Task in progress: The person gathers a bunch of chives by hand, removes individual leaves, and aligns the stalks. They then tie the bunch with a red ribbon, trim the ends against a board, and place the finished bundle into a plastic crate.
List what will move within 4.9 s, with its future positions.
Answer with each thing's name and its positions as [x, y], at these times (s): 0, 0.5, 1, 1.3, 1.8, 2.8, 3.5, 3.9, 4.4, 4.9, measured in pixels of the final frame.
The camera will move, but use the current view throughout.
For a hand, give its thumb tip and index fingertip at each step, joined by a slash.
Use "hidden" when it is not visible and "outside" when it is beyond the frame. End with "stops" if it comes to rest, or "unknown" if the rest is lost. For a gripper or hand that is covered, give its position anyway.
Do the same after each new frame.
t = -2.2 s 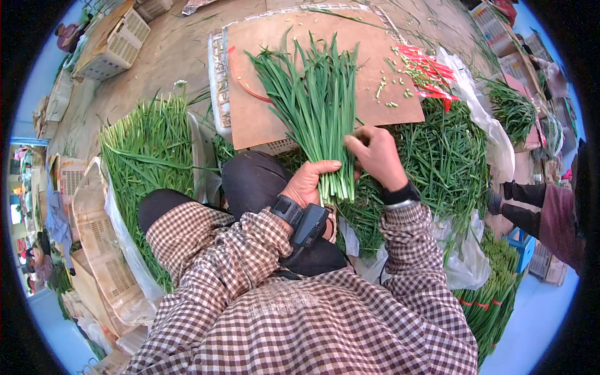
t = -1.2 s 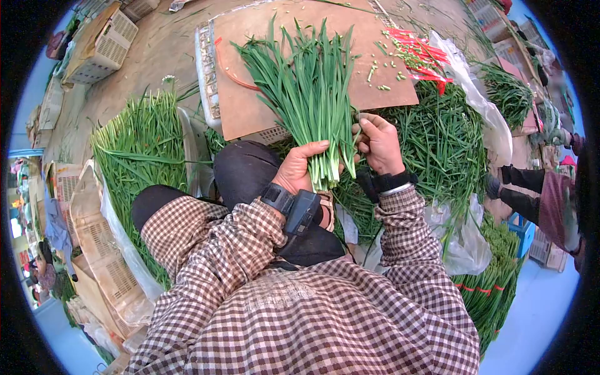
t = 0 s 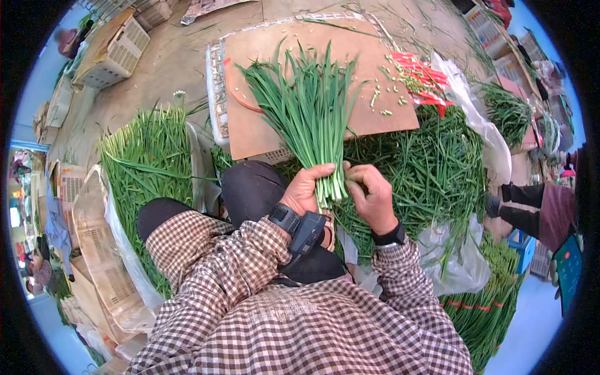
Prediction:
bunch of green chives: [310, 120] [309, 118] [308, 118] [312, 119] [316, 117] [323, 120] [305, 112] stops
left hand: [330, 166]/[342, 163] [335, 173]/[341, 169] [333, 175]/[337, 167] [333, 175]/[337, 169] [326, 160]/[344, 161] [324, 151]/[340, 149] [338, 156]/[344, 153] [324, 157]/[338, 154] [319, 157]/[334, 150] [324, 156]/[335, 149]
right hand: [350, 182]/[354, 179] [378, 112]/[375, 102] [345, 99]/[341, 94] [358, 88]/[356, 85] [355, 165]/[357, 160] [358, 157]/[349, 146] [338, 170]/[343, 150] [341, 167]/[345, 148] [345, 156]/[354, 146] [345, 156]/[351, 150]

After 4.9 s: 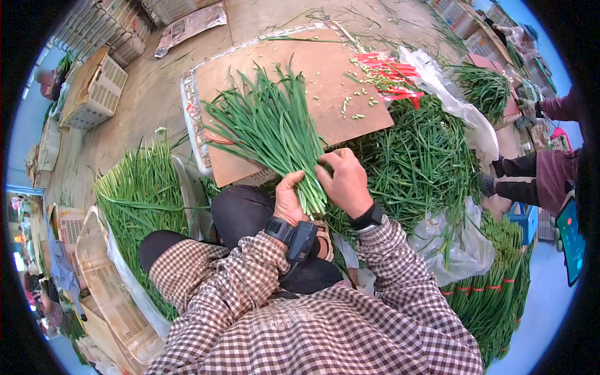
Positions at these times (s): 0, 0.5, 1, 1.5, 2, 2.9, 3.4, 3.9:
bunch of green chives: [277, 134] [279, 135] [281, 134] [275, 134] [292, 120] [293, 134] [293, 132] [289, 136]
left hand: [300, 171]/[311, 162] [302, 172]/[315, 162] [302, 171]/[323, 163] [317, 175]/[320, 169] [325, 175]/[321, 167] [324, 181]/[322, 170] [318, 186]/[309, 174] [324, 187]/[318, 175]
right hand: [320, 167]/[326, 160] [323, 164]/[327, 161] [333, 159]/[333, 160] [357, 163]/[359, 163] [326, 175]/[331, 150] [315, 160]/[322, 166] [285, 130]/[290, 127] [314, 90]/[312, 95]

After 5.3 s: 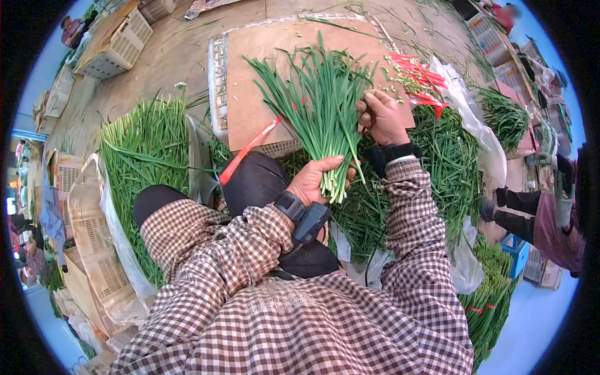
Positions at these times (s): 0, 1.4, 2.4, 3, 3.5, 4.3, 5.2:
bunch of green chives: [323, 117] [320, 116] [333, 117] [326, 117] [325, 119] [332, 114] [335, 186]
left hand: [337, 156]/[350, 157] [338, 160]/[348, 160] [330, 156]/[335, 156] [338, 173]/[338, 162] [338, 175]/[333, 163] [334, 172]/[332, 167] [269, 255]/[286, 221]
right hand: [368, 93]/[364, 97] [357, 177]/[359, 180] [339, 153]/[329, 149] [338, 158]/[334, 158] [321, 101]/[333, 101] [384, 78]/[382, 78] [305, 194]/[305, 189]

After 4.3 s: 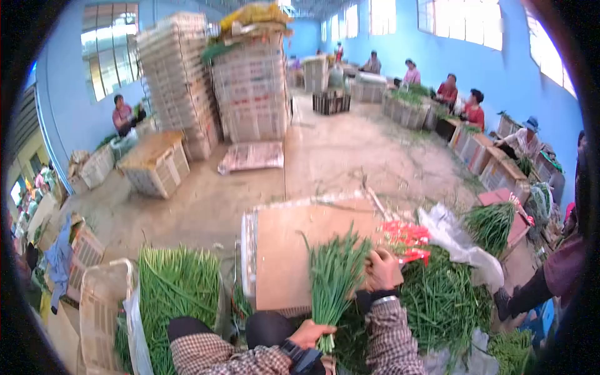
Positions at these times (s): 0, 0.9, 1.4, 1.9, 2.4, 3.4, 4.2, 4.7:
bunch of green chives: [333, 286] [330, 334] [284, 348] [278, 348] [273, 354] [274, 350] [283, 344] [277, 349]
left hand: [334, 327]/[333, 324] [283, 374]/[296, 357] outside outside/[261, 374] outside outside/[264, 373] outside/[261, 372] outside
right hand: [369, 254]/[369, 254] [310, 339]/[310, 336] [319, 344]/[319, 336] [386, 330]/[392, 320] [293, 325]/[294, 321] [292, 333]/[291, 332] [398, 315]/[400, 307] [331, 332]/[330, 326]

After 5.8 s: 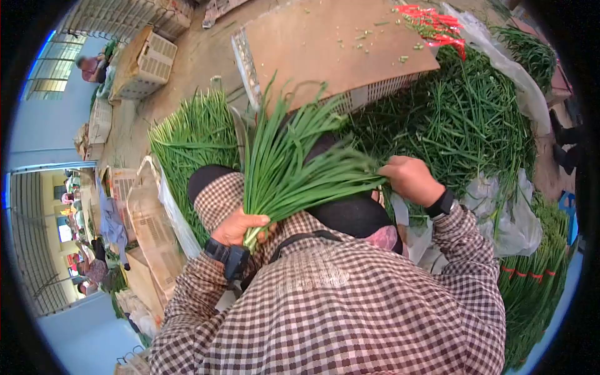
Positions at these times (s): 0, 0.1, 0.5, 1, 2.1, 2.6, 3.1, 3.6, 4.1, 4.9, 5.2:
bunch of green chives: [291, 173] [294, 172] [294, 169] [293, 168] [294, 167] [296, 169] [320, 166] [304, 172] [309, 158] [299, 180] [301, 176]
left hand: [268, 217]/[276, 204] [268, 217]/[277, 206] [270, 219]/[278, 205] [271, 218]/[278, 205] [266, 217]/[277, 205] [267, 219]/[276, 204] [243, 186]/[264, 155] [242, 189]/[255, 162] [247, 186]/[245, 180] [230, 202]/[251, 184] [230, 200]/[251, 180]
right hand: [391, 176]/[381, 171] [404, 175]/[397, 170] [386, 106]/[382, 102] [344, 119]/[344, 114] [355, 146]/[354, 139] [426, 127]/[429, 117] [460, 131]/[457, 124] [423, 125]/[418, 113] [272, 207]/[243, 153] [435, 142]/[434, 135] [368, 133]/[373, 144]

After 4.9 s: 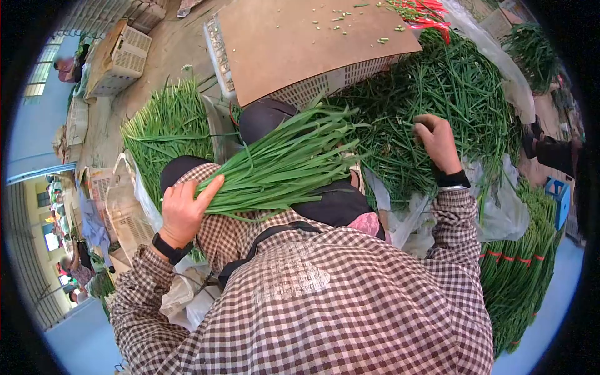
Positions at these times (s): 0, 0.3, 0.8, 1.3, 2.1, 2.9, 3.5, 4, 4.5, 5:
bunch of green chives: [272, 169] [275, 164] [275, 164] [273, 165] [276, 163] stops
left hand: [201, 196]/[221, 175] [201, 194]/[221, 171] [200, 193]/[221, 171] [203, 197]/[221, 173] [200, 197]/[221, 172] [207, 201]/[227, 175] [211, 202]/[234, 176] stops
right hand: [417, 125]/[415, 118] [346, 117]/[351, 127] [363, 124]/[364, 121] [386, 124]/[384, 113] [336, 178]/[341, 175] [367, 153]/[361, 132] [338, 155]/[335, 149] [327, 151]/[334, 151] [342, 149]/[342, 150] [320, 131]/[322, 123]

